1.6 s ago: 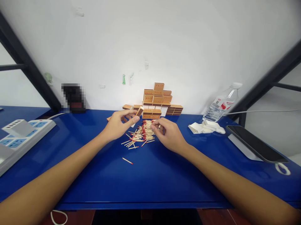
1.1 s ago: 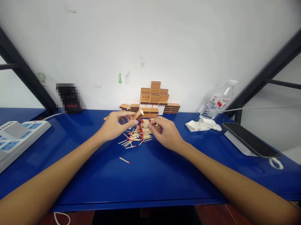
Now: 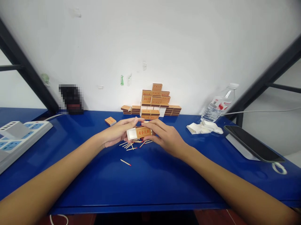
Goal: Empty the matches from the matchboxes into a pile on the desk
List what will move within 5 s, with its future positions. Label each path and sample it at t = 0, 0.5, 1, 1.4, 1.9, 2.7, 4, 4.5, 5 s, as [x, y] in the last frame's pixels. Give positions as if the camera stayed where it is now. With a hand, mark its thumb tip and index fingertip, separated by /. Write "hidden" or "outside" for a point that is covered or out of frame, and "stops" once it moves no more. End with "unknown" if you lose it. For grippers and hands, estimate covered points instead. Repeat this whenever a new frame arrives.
brown matchbox sleeve: [144, 132] [172, 105] [173, 105] [173, 104] [173, 104] [178, 106] stops
white matchbox tray: [132, 134] [130, 127] [130, 127] [130, 128] [131, 128] [131, 130] [175, 117] [185, 130] hidden
left hand: [139, 119]/[146, 121] [134, 113]/[140, 117] [134, 114]/[140, 121] [134, 114]/[140, 122] [135, 115]/[140, 123] [135, 114]/[141, 124] [134, 112]/[138, 120] [133, 118]/[133, 121] [135, 138]/[133, 130]
right hand: [145, 139]/[141, 125] [167, 113]/[167, 104] [172, 105]/[173, 104] [172, 104]/[173, 103] [174, 104]/[173, 103] [176, 108]/[175, 107] [172, 124]/[178, 121] [181, 135]/[189, 129] [164, 131]/[167, 131]

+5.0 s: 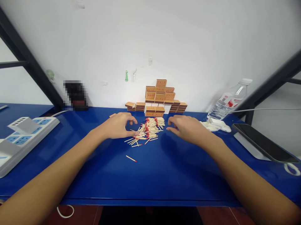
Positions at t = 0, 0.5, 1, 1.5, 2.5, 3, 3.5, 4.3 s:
bunch of red-tipped matches: [147, 130] [147, 129] [146, 129] [146, 129] [151, 126] [152, 126] [149, 129] [150, 129]
left hand: [140, 134]/[138, 127] [143, 133]/[138, 132] [138, 130]/[134, 131] [139, 129]/[136, 129] [155, 118]/[151, 118] [161, 119]/[156, 118] [138, 130]/[135, 128] [143, 138]/[141, 139]
right hand: [169, 128]/[172, 127] [165, 132]/[168, 130] [165, 131]/[169, 130] [165, 129]/[168, 129] [173, 122]/[175, 122] [173, 122]/[175, 122] [167, 125]/[166, 126] [165, 127]/[165, 128]

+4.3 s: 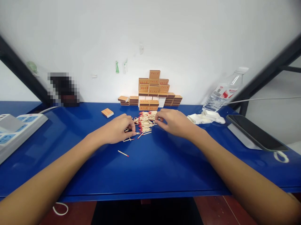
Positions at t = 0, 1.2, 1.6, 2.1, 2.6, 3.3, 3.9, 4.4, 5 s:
bunch of red-tipped matches: [143, 124] [143, 123] [143, 122] [147, 121] [148, 122] [148, 123] [146, 126] [147, 122] [150, 120]
left hand: [136, 133]/[134, 133] [135, 133]/[133, 134] [137, 121]/[134, 124] [152, 112]/[148, 116] [152, 112]/[148, 116] [151, 112]/[151, 116] [149, 121]/[149, 121] [151, 125]/[147, 128] [145, 127]/[144, 131]
right hand: [158, 121]/[158, 122] [158, 120]/[159, 123] [161, 116]/[161, 119] [153, 116]/[153, 118] [154, 109]/[155, 112] [156, 117]/[145, 117] [152, 118]/[147, 120] [150, 123]/[150, 120] [158, 117]/[157, 117]

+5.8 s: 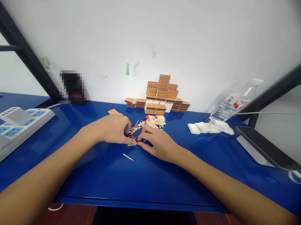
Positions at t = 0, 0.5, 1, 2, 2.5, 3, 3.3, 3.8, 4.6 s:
left hand: [135, 145]/[125, 137] [130, 143]/[127, 143] [140, 134]/[134, 136] [153, 125]/[152, 127] [153, 123]/[149, 121] [150, 122]/[146, 121] [147, 139]/[141, 136] [145, 136]/[138, 134] [130, 161]/[130, 158]
right hand: [139, 143]/[139, 143] [147, 138]/[147, 139] [152, 128]/[154, 131] [158, 117]/[155, 121] [152, 123]/[148, 128] [155, 124]/[155, 126] [164, 127]/[164, 129] [163, 128]/[164, 128] [149, 142]/[150, 143]

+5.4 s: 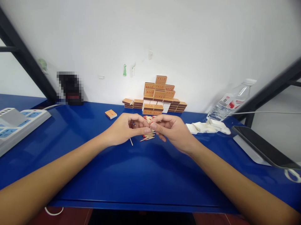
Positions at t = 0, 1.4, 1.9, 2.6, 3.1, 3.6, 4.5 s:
left hand: [150, 131]/[147, 129] [147, 129]/[150, 121] [149, 133]/[152, 121] [133, 134]/[129, 128] [125, 132]/[124, 131] [135, 125]/[130, 127] [147, 122]/[144, 130]
right hand: [151, 124]/[152, 125] [154, 127]/[155, 127] [152, 132]/[153, 134] [148, 138]/[148, 138] [153, 132]/[152, 134] [153, 130]/[153, 133] [157, 119]/[158, 120]

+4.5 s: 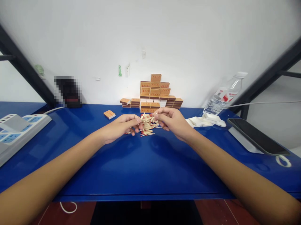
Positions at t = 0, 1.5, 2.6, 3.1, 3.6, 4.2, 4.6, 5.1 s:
bunch of red-tipped matches: [147, 124] [146, 125] [148, 125] [147, 126] [148, 124] [138, 124] [135, 126] [147, 124]
left hand: [144, 120]/[141, 128] [146, 122]/[143, 129] [144, 120]/[140, 125] [147, 124]/[146, 127] [133, 134]/[130, 132] [129, 134]/[128, 135] [128, 124]/[127, 126] [136, 124]/[134, 126]
right hand: [152, 116]/[154, 118] [148, 121]/[147, 120] [159, 128]/[159, 126] [147, 122]/[148, 123] [159, 126]/[160, 127] [142, 130]/[142, 131] [140, 126]/[139, 129] [156, 122]/[157, 122]

